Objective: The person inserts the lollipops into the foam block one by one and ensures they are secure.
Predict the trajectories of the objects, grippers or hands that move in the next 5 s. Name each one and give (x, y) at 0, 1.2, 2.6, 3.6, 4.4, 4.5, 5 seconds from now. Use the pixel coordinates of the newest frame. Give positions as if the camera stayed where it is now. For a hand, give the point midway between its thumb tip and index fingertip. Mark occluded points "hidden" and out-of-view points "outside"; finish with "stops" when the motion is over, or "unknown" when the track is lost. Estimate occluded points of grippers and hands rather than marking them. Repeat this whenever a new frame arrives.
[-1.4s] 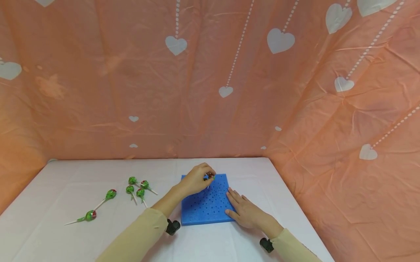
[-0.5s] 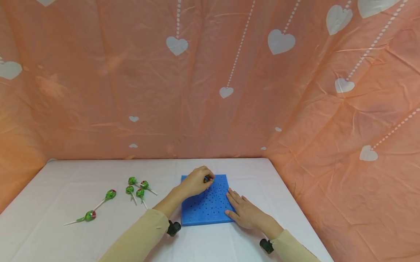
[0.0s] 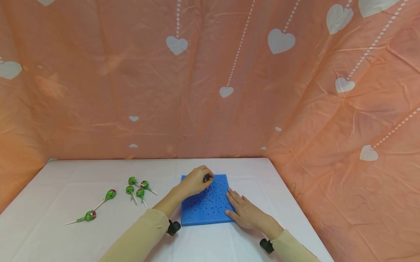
left hand: (210, 180) (200, 174) (133, 181) (129, 187) (131, 186) stops

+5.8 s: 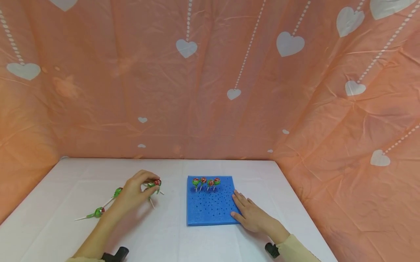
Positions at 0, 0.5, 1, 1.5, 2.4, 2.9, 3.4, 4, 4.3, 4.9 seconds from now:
green and red lollipop: (157, 183) (171, 184) (181, 183) (188, 185) (191, 187) (192, 188) stops
left hand: (157, 184) (170, 185) (180, 185) (187, 186) (191, 188) (191, 189) (191, 190) (186, 187) (176, 184) (151, 183)

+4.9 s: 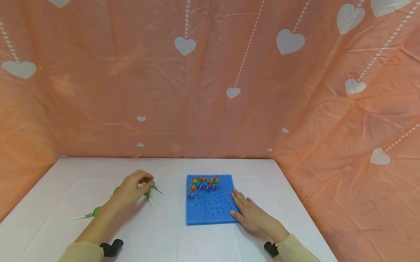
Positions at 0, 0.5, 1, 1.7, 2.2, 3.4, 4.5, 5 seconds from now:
green and red lollipop: (147, 192) (147, 192) (147, 191) (146, 189) (149, 186) (181, 181) (200, 182) (200, 183)
left hand: (150, 182) (146, 188) (147, 190) (145, 190) (149, 186) (180, 183) (201, 183) (201, 184)

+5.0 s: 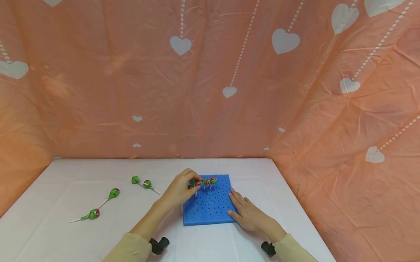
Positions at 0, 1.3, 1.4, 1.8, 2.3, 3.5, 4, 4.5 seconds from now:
left hand: (199, 185) (197, 185) (197, 185) (197, 186) (197, 189) (179, 179) (153, 174) (135, 172)

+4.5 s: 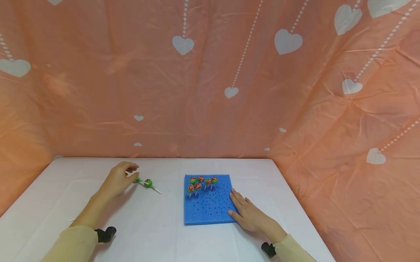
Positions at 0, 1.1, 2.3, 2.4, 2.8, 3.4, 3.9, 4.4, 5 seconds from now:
green and red lollipop: (136, 180) (137, 179) (136, 175) (137, 173) (144, 174) (163, 181) (176, 186) (190, 187) (199, 187)
left hand: (136, 171) (134, 178) (134, 174) (136, 173) (142, 174) (161, 182) (174, 187) (189, 189) (198, 189)

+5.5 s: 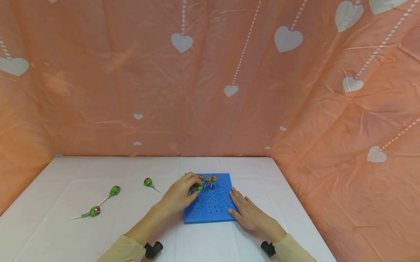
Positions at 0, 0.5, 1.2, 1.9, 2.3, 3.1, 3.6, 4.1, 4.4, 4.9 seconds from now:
left hand: (198, 191) (198, 191) (198, 193) (192, 185) (175, 177) (145, 175) (146, 179) stops

